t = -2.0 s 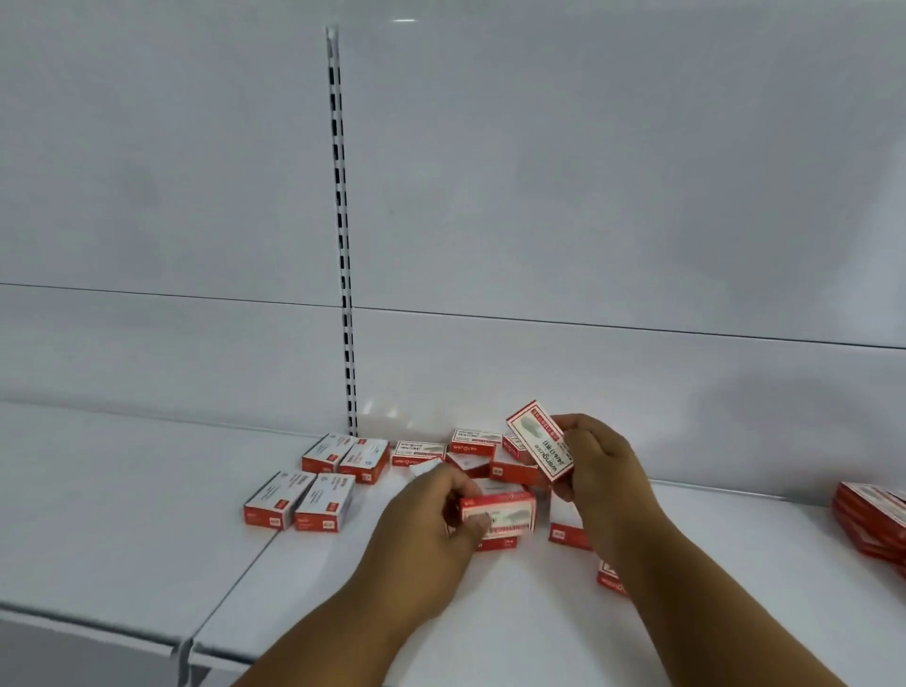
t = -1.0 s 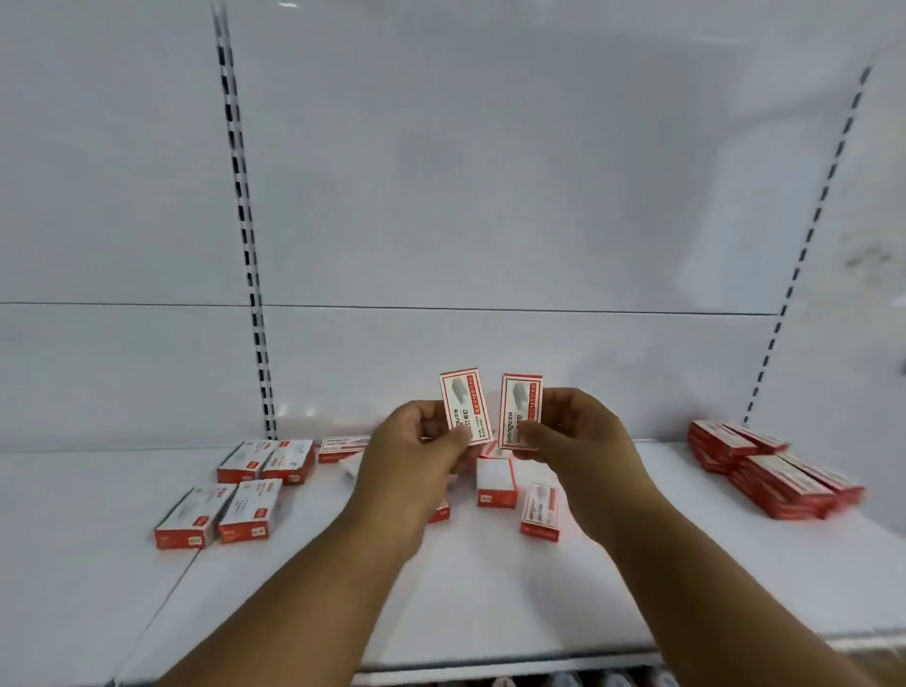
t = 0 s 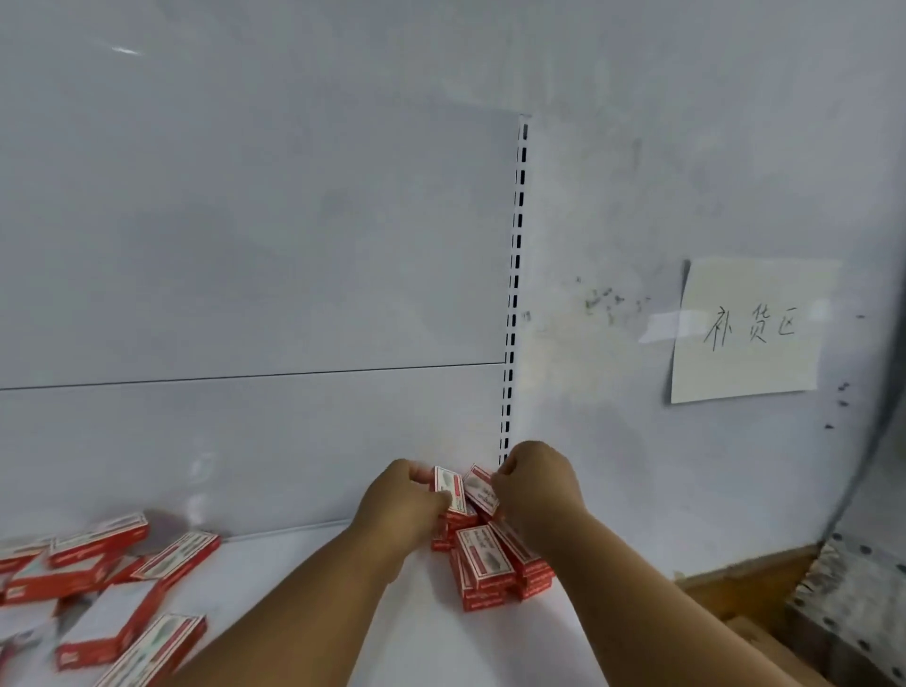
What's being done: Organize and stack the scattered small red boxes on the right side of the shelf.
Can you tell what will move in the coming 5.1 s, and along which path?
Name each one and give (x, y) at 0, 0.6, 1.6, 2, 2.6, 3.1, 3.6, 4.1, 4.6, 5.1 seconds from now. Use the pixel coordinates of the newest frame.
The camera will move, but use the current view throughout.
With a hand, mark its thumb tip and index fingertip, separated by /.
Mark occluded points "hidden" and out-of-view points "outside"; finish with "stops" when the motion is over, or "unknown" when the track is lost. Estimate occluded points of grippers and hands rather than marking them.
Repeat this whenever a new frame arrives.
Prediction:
red staple box: (18, 554) (18, 554) (38, 548) outside (5, 527) (273, 476) (473, 531) stops
red staple box: (99, 537) (99, 537) (113, 517) (139, 513) (154, 479) (326, 455) (516, 532) stops
white and red clip box: (110, 623) (110, 623) (110, 623) (110, 623) (110, 623) (110, 623) (110, 623) (110, 623) (109, 580) (107, 537)
left hand: (446, 494)/(444, 480) (365, 497)/(368, 478) (2, 561)/(23, 528) outside outside (259, 484)/(239, 454) (473, 531)/(467, 520) (439, 520)/(426, 502) (35, 640)/(66, 597) (53, 595)/(85, 540)
right hand: (507, 476)/(503, 488) (383, 431)/(389, 427) (70, 528)/(85, 517) (118, 496)/(117, 499) (119, 482)/(128, 461) (315, 460)/(306, 437) (515, 507)/(527, 506) (470, 478)/(472, 474) (148, 593)/(126, 576) (84, 521)/(109, 535)

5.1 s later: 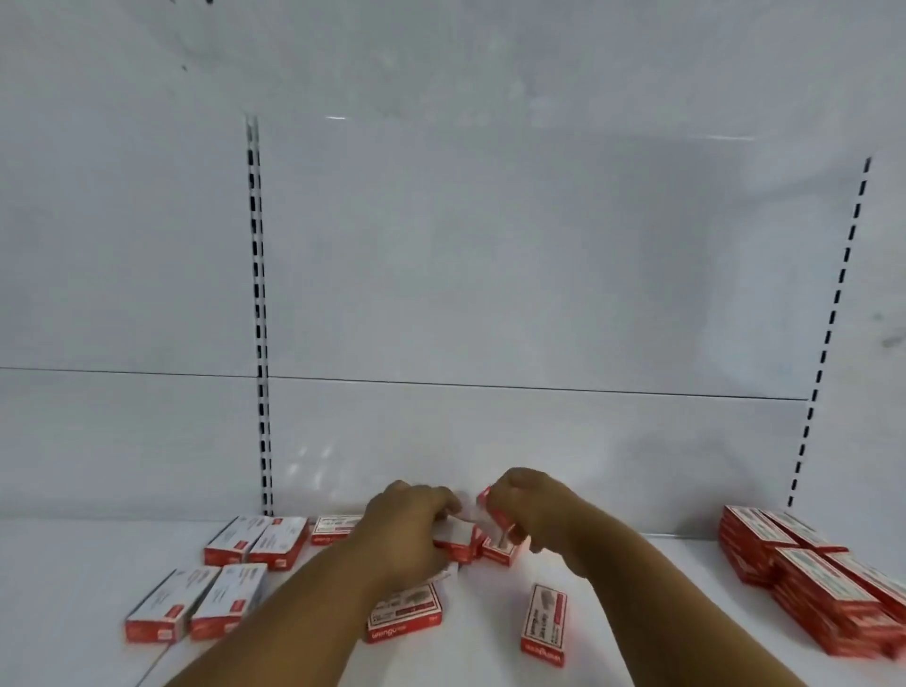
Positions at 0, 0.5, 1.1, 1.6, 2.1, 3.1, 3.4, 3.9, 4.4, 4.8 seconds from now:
white and red clip box: (456, 537) (428, 490) (434, 490) (252, 516) stops
white and red clip box: (495, 510) (502, 494) (478, 491) (287, 513) (285, 526) stops
red staple box: (335, 528) (335, 528) (335, 528) (335, 528) (335, 528) (367, 514) (346, 482) (368, 522) (376, 517) (592, 555)
red staple box: (403, 611) (403, 611) (403, 611) (403, 611) (403, 611) (403, 611) (403, 611) (412, 602) (461, 552) (672, 559)
left hand: (465, 548)/(466, 508) (417, 482)/(428, 470) (425, 484)/(418, 458) (244, 502)/(236, 492) (259, 497)/(257, 482) (330, 521)/(353, 468) (330, 490)/(336, 460) (337, 529)/(354, 525) (356, 526)/(365, 495) (583, 555)/(596, 542)
right hand: (488, 494)/(489, 508) (492, 502)/(489, 486) (468, 497)/(470, 485) (277, 504)/(294, 472) (317, 495)/(326, 488) (340, 528)/(354, 496) (337, 491)/(341, 443) (360, 623)/(423, 535) (410, 573)/(476, 519) (642, 604)/(683, 531)

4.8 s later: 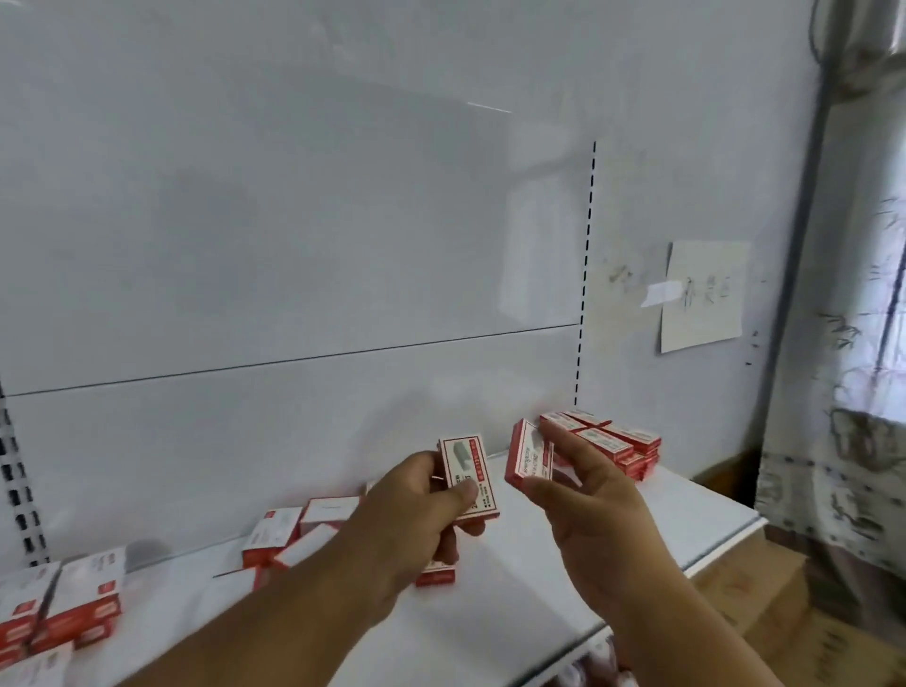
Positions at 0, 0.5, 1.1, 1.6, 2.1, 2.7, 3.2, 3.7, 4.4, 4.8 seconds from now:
red staple box: (469, 477) (558, 407) stops
red staple box: (529, 455) (599, 387) (593, 399) (588, 408) stops
red staple box: (384, 501) (384, 501) (384, 501) (384, 501) (367, 491) (345, 477) (341, 477) (335, 481) (542, 436) (585, 437)
red staple box: (436, 572) (436, 572) (436, 572) (436, 572) (436, 572) (436, 572) (428, 547) (399, 459) (606, 400) (637, 418)
left hand: (466, 477)/(473, 463) (567, 403)/(564, 408) (572, 393)/(561, 411) (425, 427)/(419, 422) (311, 503)/(316, 489) (362, 486)/(350, 454) (349, 495)/(334, 462) (310, 486)/(332, 468) (557, 432)/(548, 421) (609, 430)/(605, 420)
right hand: (519, 495)/(533, 431) (603, 377)/(593, 363) (579, 389)/(569, 377) (453, 397)/(444, 384) (365, 508)/(361, 491) (345, 441)/(337, 475) (405, 588)/(410, 519) (407, 474)/(381, 453) (604, 384)/(598, 404) (631, 401)/(642, 404)

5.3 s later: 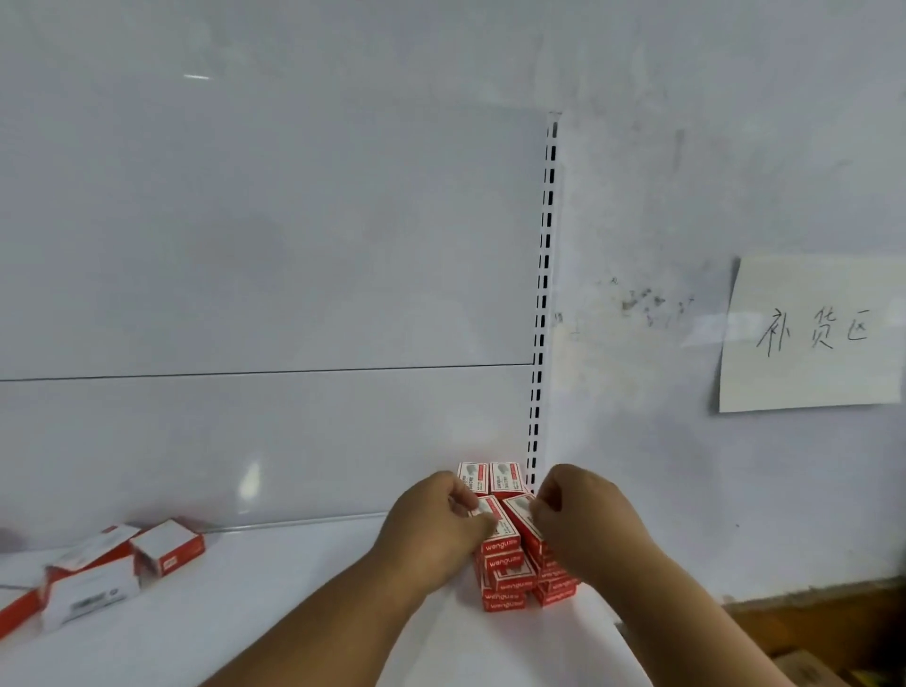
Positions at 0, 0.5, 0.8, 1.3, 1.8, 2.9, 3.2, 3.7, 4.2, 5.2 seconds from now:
red staple box: (495, 523) (523, 517) (523, 517) (523, 517) hidden hidden hidden hidden hidden hidden
white and red clip box: (14, 609) (14, 609) (14, 609) outside outside outside outside outside stops
white and red clip box: (91, 592) (91, 592) (82, 594) (68, 596) (77, 566) outside outside stops
white and red clip box: (93, 550) (93, 550) (93, 550) (93, 550) (93, 550) (93, 550) (93, 550) (103, 544) (83, 499) outside
white and red clip box: (168, 545) (168, 545) (168, 545) (168, 545) (168, 545) (168, 545) (168, 545) (167, 539) (167, 474) outside
left hand: (497, 507)/(480, 500) (311, 522)/(312, 516) (103, 559)/(113, 537) (2, 574)/(16, 550) outside outside outside (24, 549)/(50, 518) (53, 525)/(39, 459) outside
right hand: (528, 490)/(539, 501) (359, 469)/(371, 470) (155, 505)/(175, 498) (60, 604)/(84, 562) (105, 531)/(85, 579) outside outside (99, 554)/(152, 519) (171, 457)/(121, 479) outside

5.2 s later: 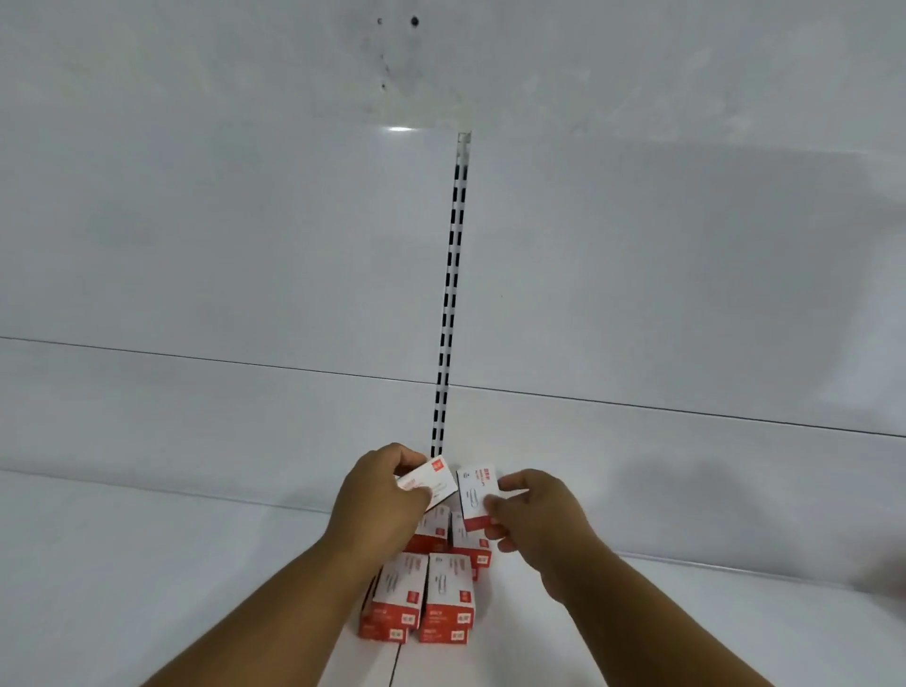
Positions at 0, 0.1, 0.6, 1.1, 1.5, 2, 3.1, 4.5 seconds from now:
white and red clip box: (398, 589) (398, 589) (398, 589) (398, 589) (399, 585) (424, 542) outside outside
white and red clip box: (449, 588) (449, 588) (449, 588) (449, 588) (449, 590) (514, 561) outside outside
white and red clip box: (428, 483) (428, 491) (425, 510) (428, 512) (420, 513) stops
white and red clip box: (478, 496) (475, 505) (469, 516) stops
left hand: (426, 482)/(426, 460) (424, 484)/(420, 472) (429, 489)/(411, 497) (408, 492)/(402, 491) (420, 603)/(417, 543) (451, 599)/(433, 499) outside/(613, 661) (580, 686)/(552, 631)
right hand: (484, 493)/(496, 485) (478, 493)/(488, 493) (471, 501)/(484, 514) (465, 523)/(471, 529) (446, 616)/(459, 549) (492, 601)/(518, 528) outside/(668, 666) outside/(632, 635)

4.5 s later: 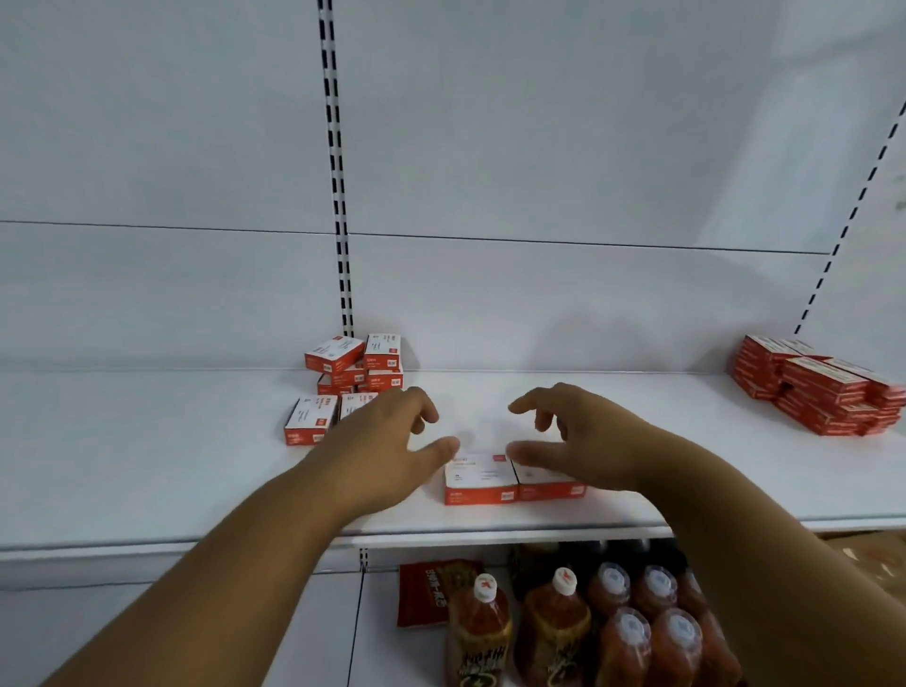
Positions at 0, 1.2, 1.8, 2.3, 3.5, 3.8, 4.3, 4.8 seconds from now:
white and red clip box: (310, 418) (343, 397) (334, 409) (446, 422) (484, 441) (486, 441) (470, 438) (470, 438)
white and red clip box: (357, 405) (367, 421) (377, 406) (518, 424) (532, 432) (531, 433) (533, 434) hidden
left hand: (461, 437)/(444, 411) (350, 409)/(327, 359) (329, 396)/(316, 377) (423, 409)/(432, 374) (530, 494)/(509, 410) (529, 488)/(512, 411) (460, 432)/(441, 381) (338, 365)/(326, 340)
right hand: (506, 449)/(505, 405) (345, 439)/(363, 377) (377, 413)/(371, 382) (532, 402)/(513, 404) (533, 486)/(525, 428) (532, 487)/(526, 429) (546, 400)/(541, 396) (388, 364)/(376, 342)

